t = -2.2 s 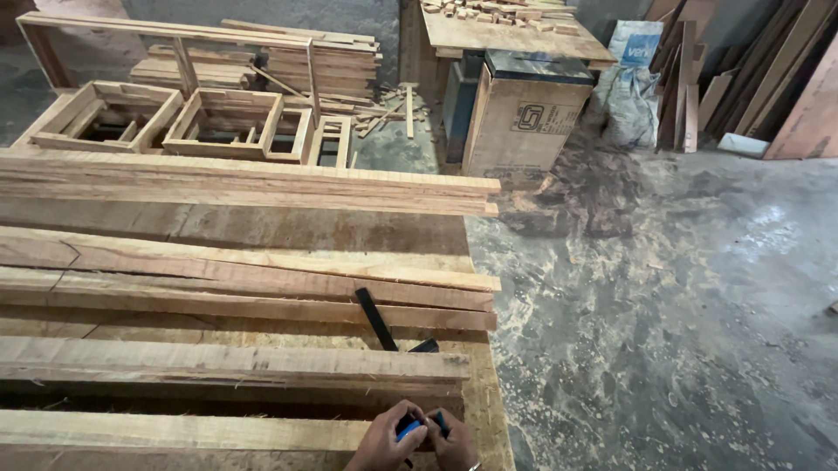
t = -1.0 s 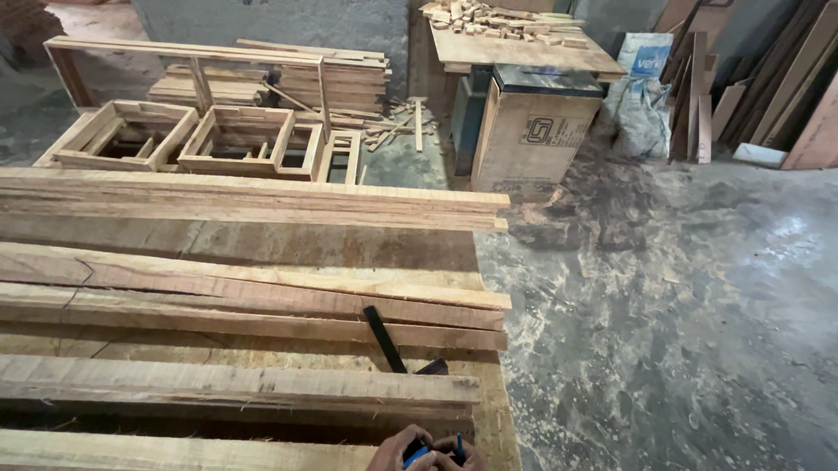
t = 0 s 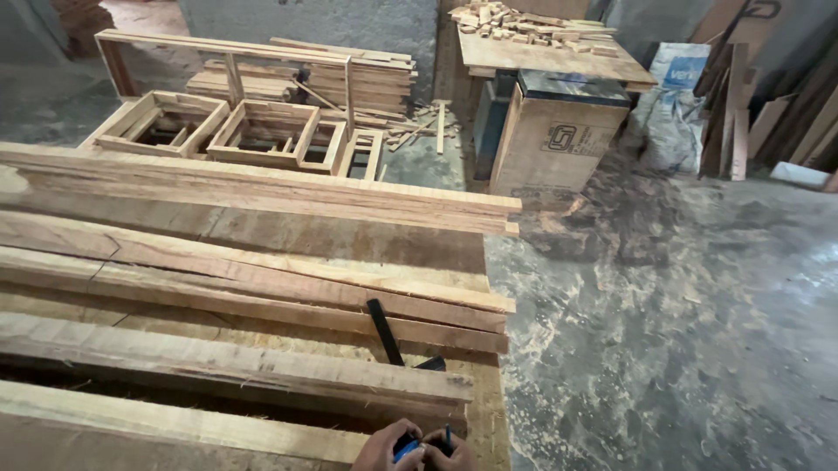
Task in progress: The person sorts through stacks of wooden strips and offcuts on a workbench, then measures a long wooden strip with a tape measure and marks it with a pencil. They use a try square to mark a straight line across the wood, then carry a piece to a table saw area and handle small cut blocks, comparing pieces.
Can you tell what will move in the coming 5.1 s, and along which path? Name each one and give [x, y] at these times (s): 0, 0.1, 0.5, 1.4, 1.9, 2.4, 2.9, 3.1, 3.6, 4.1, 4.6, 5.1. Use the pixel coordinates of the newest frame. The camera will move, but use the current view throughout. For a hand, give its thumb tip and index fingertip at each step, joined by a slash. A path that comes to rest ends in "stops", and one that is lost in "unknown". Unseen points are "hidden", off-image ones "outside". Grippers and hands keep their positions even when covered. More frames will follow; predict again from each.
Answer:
blue tape measure: [406, 449] [405, 448] [407, 458] [371, 444] [379, 444] [379, 444] [332, 437] [288, 432] [164, 413] [84, 412] outside outside
blue pencil: [448, 436] [447, 432] [443, 439] [453, 441] [454, 440] [448, 443] [404, 447] [347, 439] [238, 432] [123, 436] [37, 435] outside
left hand: [421, 450]/[415, 438] [422, 451]/[416, 437] [427, 467]/[419, 440] [385, 445]/[385, 435] [388, 444]/[383, 437] [388, 443]/[384, 432] [336, 434]/[334, 427] [287, 430]/[285, 424] [174, 412]/[172, 408] [88, 429]/[99, 415] outside outside
right hand: [419, 441]/[420, 439] [419, 441]/[418, 438] [421, 461]/[423, 457] [434, 447]/[441, 454] [432, 445]/[443, 459] [431, 442]/[443, 442] [393, 443]/[400, 434] [340, 448]/[346, 428] [225, 418]/[235, 411] [129, 402]/[142, 392] [23, 438]/[42, 439] outside

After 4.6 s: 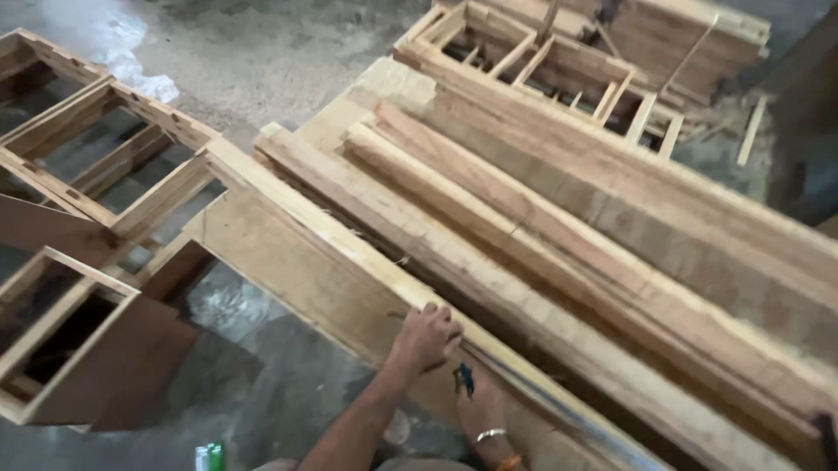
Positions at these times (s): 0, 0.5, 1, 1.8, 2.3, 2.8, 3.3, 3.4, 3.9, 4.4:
blue tape measure: [448, 336] [392, 288] [346, 245] [239, 166] [219, 152] [206, 149] [219, 158] stops
blue pencil: [466, 378] [411, 321] [367, 275] [283, 200] [284, 205] [253, 223] [236, 201] [235, 196] [246, 185] [246, 186]
left hand: [460, 340]/[457, 334] [402, 292]/[403, 287] [355, 247]/[358, 241] [246, 169]/[249, 165] [225, 154]/[228, 151] [206, 152]/[211, 150] [216, 157]/[223, 159] stops
right hand: [460, 377]/[465, 381] [402, 314]/[408, 320] [357, 269]/[365, 268] [277, 192]/[286, 197] [277, 195]/[284, 205] [261, 211]/[252, 218] [233, 191]/[235, 192] [234, 187]/[236, 186] [242, 180]/[241, 178] [244, 180]/[242, 178]

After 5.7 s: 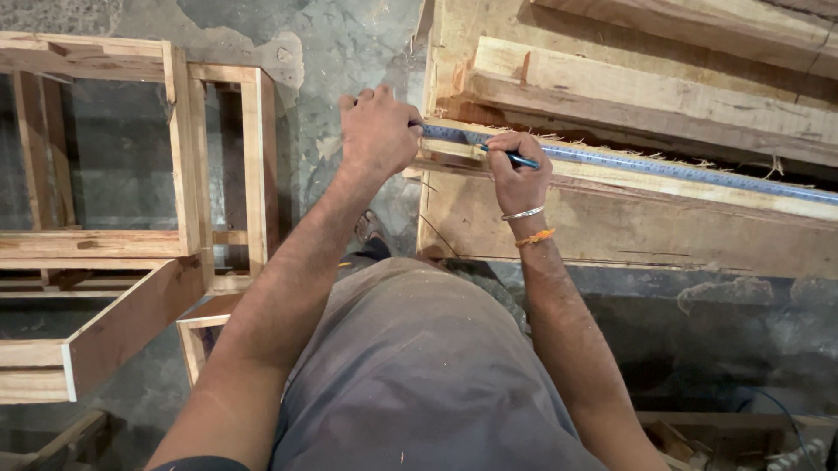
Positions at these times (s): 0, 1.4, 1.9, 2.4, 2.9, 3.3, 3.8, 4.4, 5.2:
right hand: [495, 150]/[495, 152] [496, 152]/[498, 153] [498, 151]/[498, 153] [500, 149]/[500, 150] [499, 148]/[499, 150] [500, 146]/[500, 148] [499, 147]/[500, 151] [499, 148]/[499, 150] [495, 162]/[488, 168]

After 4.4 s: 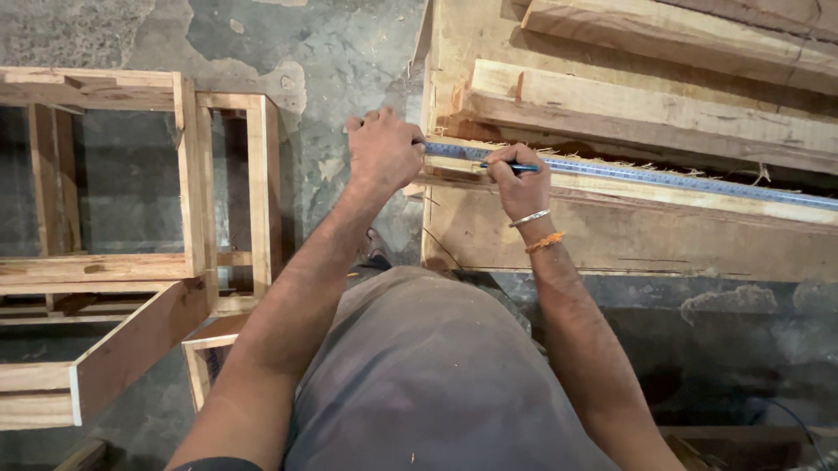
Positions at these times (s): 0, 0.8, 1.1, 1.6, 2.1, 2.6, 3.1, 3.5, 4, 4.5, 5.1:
blue tape measure: [418, 145] [416, 149] [432, 201] [514, 262] [607, 264] [715, 240] [795, 260] outside outside outside outside
blue pencil: [512, 166] [503, 181] [506, 231] [583, 293] [651, 314] [742, 295] outside outside outside outside outside
left hand: [418, 148]/[419, 144] [420, 155]/[413, 153] [443, 205]/[431, 201] [533, 273]/[514, 265] [624, 277]/[605, 270] [730, 254]/[711, 248] [817, 268]/[795, 271] outside outside outside outside
right hand: [494, 162]/[494, 164] [491, 175]/[484, 181] [504, 224]/[491, 218] [585, 285]/[573, 279] [654, 304]/[639, 293] [747, 285]/[729, 276] outside/[831, 275] outside outside outside outside

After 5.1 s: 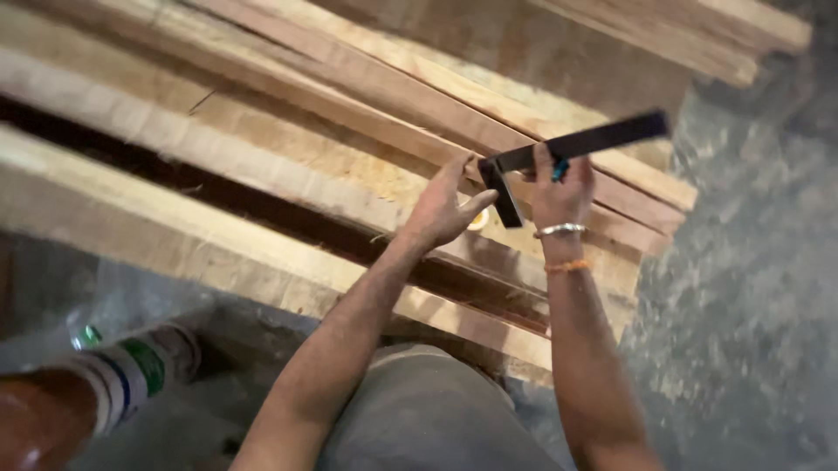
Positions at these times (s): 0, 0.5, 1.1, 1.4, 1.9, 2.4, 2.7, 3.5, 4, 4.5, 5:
blue pencil: [559, 169] [282, 239] [33, 348] outside outside outside outside outside outside outside hidden
black metal try square: [550, 150] [201, 241] outside outside outside outside outside outside outside outside outside
left hand: [489, 196]/[467, 157] [189, 260]/[211, 264] outside/[20, 374] outside outside outside outside outside outside outside outside
right hand: [535, 148]/[545, 147] [262, 247]/[260, 241] [5, 359]/[12, 360] outside outside outside outside outside outside outside outside

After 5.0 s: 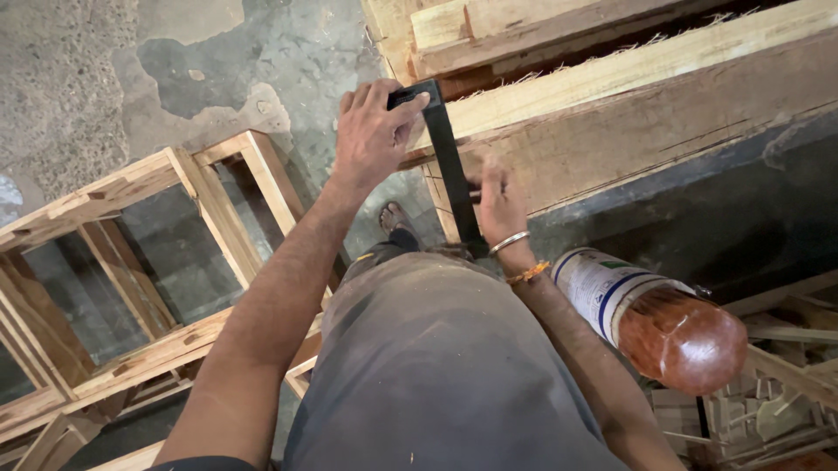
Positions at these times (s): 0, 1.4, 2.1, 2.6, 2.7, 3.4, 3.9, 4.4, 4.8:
blue pencil: hidden [486, 172] [480, 173] [479, 169] [478, 169] [482, 202] [533, 215] [727, 233] [836, 223]
black metal try square: [444, 144] [448, 148] [446, 147] [444, 145] [445, 144] [436, 148] [470, 190] [730, 172] outside
left hand: [408, 121]/[424, 100] [413, 127]/[427, 102] [424, 158]/[426, 104] [424, 155]/[425, 101] [422, 154]/[425, 100] [411, 146]/[409, 107] [447, 197]/[430, 167] [670, 195]/[666, 188] [774, 148]/[769, 142]
right hand: [487, 163]/[472, 165] [470, 157]/[465, 145] [467, 164]/[466, 145] [464, 150]/[461, 138] [464, 148]/[461, 135] [464, 189]/[452, 195] [508, 216]/[518, 209] [695, 232]/[713, 212] [801, 217]/[828, 200]

